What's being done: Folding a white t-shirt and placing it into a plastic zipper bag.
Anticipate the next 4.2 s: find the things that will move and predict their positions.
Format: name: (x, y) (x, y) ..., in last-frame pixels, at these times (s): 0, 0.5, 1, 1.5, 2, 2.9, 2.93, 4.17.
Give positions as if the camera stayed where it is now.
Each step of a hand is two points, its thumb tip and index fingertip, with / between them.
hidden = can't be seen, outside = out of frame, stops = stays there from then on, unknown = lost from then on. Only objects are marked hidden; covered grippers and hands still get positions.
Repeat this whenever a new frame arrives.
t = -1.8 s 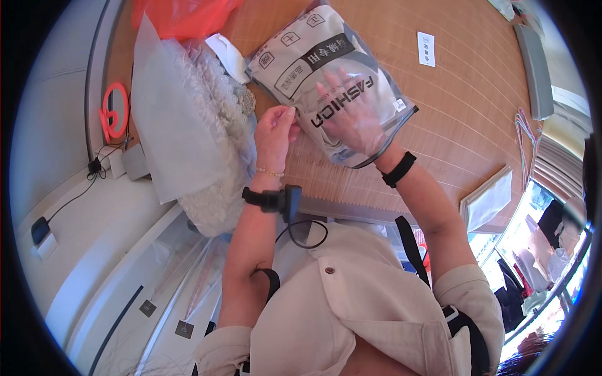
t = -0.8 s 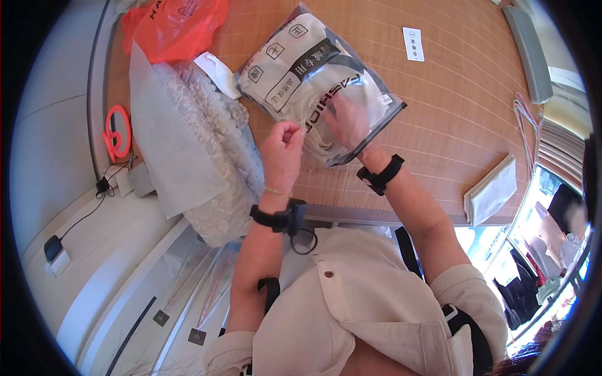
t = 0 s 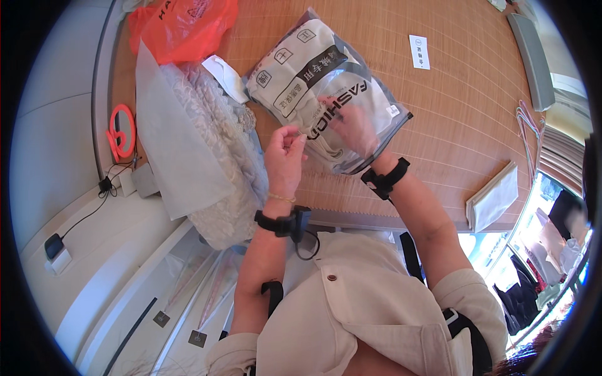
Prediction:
left hand: (305, 136)/(300, 130) (294, 132)/(291, 128) (289, 134)/(289, 129) (288, 137)/(288, 134) (304, 142)/(316, 143) (336, 162)/(333, 157) (336, 162)/(333, 157) (357, 154)/(365, 136)
right hand: (333, 122)/(324, 101) (324, 129)/(315, 97) (324, 141)/(311, 116) (341, 126)/(341, 109) (343, 139)/(340, 134) (344, 140)/(349, 122) (345, 140)/(349, 121) (341, 126)/(330, 114)

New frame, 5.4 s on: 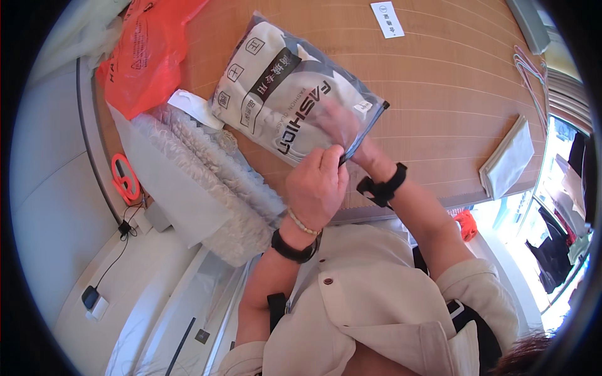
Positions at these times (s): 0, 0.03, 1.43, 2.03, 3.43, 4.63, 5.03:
clear plastic zipper bag printed FASHION: (295, 92) (296, 91) (308, 81) (319, 87) (301, 88) (292, 91) (295, 88)
folded white t-shirt with black lettering: (289, 89) (289, 88) (300, 79) (316, 90) (295, 85) (290, 85) (294, 80)
left hand: (339, 164)/(343, 153) (341, 163)/(344, 152) (371, 137)/(370, 130) (322, 124)/(320, 120) (363, 147)/(364, 142) (371, 148)/(371, 144) (376, 153)/(375, 149)
right hand: (316, 121)/(308, 92) (322, 121)/(317, 91) (364, 99)/(369, 74) (364, 104)/(355, 92) (351, 124)/(353, 99) (358, 139)/(349, 122) (304, 111)/(294, 98)

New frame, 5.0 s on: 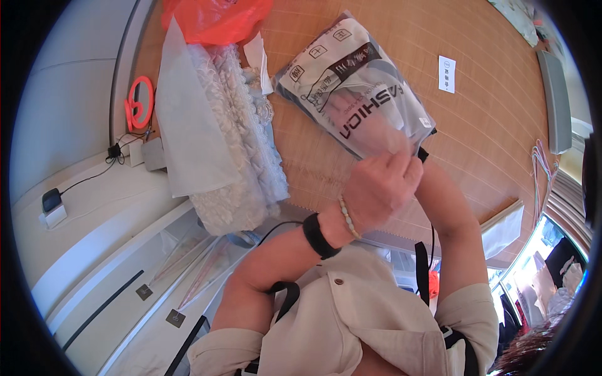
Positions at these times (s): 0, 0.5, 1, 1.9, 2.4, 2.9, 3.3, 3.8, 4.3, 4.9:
clear plastic zipper bag printed FASHION: (356, 88) (354, 87) (352, 87) (360, 82) (378, 85) (373, 96) (370, 94) (363, 94) stops
folded white t-shirt with black lettering: (351, 83) (350, 83) (348, 82) (355, 79) (370, 81) (369, 90) (365, 89) (358, 88) stops
left hand: (405, 171)/(409, 166) (403, 169)/(408, 159) (403, 170)/(412, 162) (402, 150)/(415, 137) (395, 152)/(410, 141) (334, 141)/(334, 139) (309, 115)/(330, 125) (303, 114)/(337, 124) (324, 116)/(340, 120) (342, 135)/(348, 127)
right hand: (347, 113)/(343, 98) (361, 100)/(361, 88) (362, 91)/(362, 77) (375, 109)/(376, 89) (413, 118)/(412, 105) (401, 160)/(399, 150) (383, 152)/(382, 155) (372, 142)/(370, 144) (380, 158)/(374, 149) (364, 131)/(354, 114)

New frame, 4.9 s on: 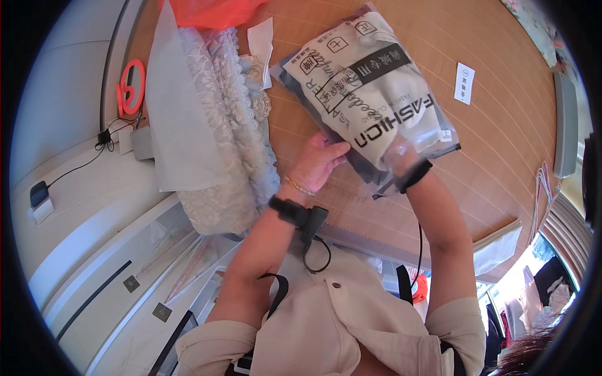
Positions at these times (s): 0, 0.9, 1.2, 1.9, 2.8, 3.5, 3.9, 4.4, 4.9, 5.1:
clear plastic zipper bag printed FASHION: (369, 100) (363, 97) (358, 94) (348, 93) (348, 95) (357, 104) (358, 102) (366, 107) (362, 105) (360, 108)
folded white t-shirt with black lettering: (363, 91) (358, 89) (352, 86) (342, 86) (342, 90) (352, 97) (355, 97) (363, 102) (359, 100) (358, 102)
left hand: (344, 139)/(350, 130) (281, 101)/(320, 97) (294, 103)/(338, 107) (275, 108)/(317, 101) (310, 132)/(315, 122) (306, 131)/(311, 124) (310, 137)/(314, 127) (320, 158)/(311, 148) (342, 169)/(342, 160) (333, 170)/(333, 166)
right hand: (367, 136)/(359, 116) (376, 128)/(366, 114) (359, 117)/(351, 99) (342, 129)/(336, 105) (397, 106)/(390, 102) (410, 136)/(407, 125) (415, 143)/(414, 137) (405, 151)/(404, 140) (380, 151)/(377, 145) (387, 156)/(380, 159)

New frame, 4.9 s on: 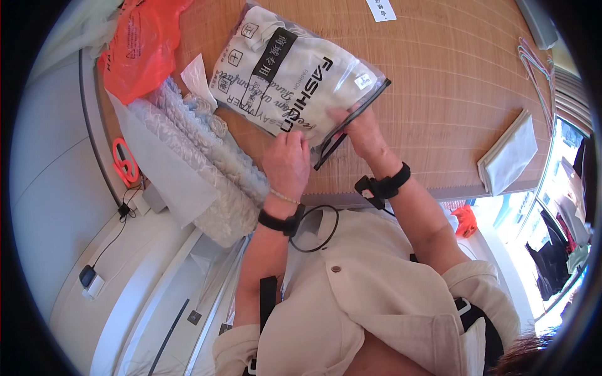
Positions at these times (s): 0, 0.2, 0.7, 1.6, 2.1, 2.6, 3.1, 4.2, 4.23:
clear plastic zipper bag printed FASHION: (295, 81) (296, 84) (288, 75) (295, 76) (302, 79) (307, 79) (312, 79) (310, 74) (310, 74)
folded white t-shirt with black lettering: (290, 78) (292, 80) (284, 73) (294, 76) (297, 78) (300, 77) (306, 77) (302, 71) (302, 72)
left hand: (309, 143)/(303, 136) (303, 148)/(300, 145) (343, 143)/(335, 128) (364, 142)/(362, 133) (308, 120)/(298, 103) (231, 26)/(241, 32) (245, 21)/(262, 33) (251, 11)/(265, 21) (252, 9)/(266, 20)
right hand: (333, 111)/(330, 106) (342, 112)/(340, 118) (343, 115)/(331, 101) (291, 72)/(273, 55) (289, 64)/(279, 38) (290, 67)/(275, 41) (285, 58)/(284, 26) (275, 67)/(271, 29) (274, 66)/(272, 27)

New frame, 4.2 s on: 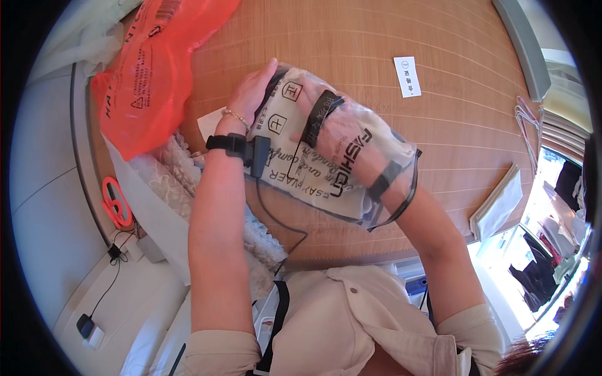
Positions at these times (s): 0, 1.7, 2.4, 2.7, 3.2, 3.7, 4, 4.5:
clear plastic zipper bag printed FASHION: (333, 146) (352, 201) (355, 202) (353, 203) (349, 204) (352, 202) (353, 202) (344, 206)
folded white t-shirt with black lettering: (326, 144) (346, 199) (347, 199) (347, 200) (344, 201) (346, 199) (346, 199) (341, 203)
left hand: (277, 62)/(287, 74) (294, 113)/(311, 130) (304, 118)/(323, 132) (310, 123)/(315, 127) (292, 126)/(297, 126) (297, 125)/(310, 133) (303, 137)/(314, 136) (279, 121)/(280, 113)
right hand: (297, 134)/(298, 89) (330, 199)/(323, 169) (319, 202)/(311, 161) (317, 203)/(306, 170) (317, 203)/(309, 174) (315, 198)/(316, 157) (312, 198)/(313, 153) (315, 202)/(295, 184)

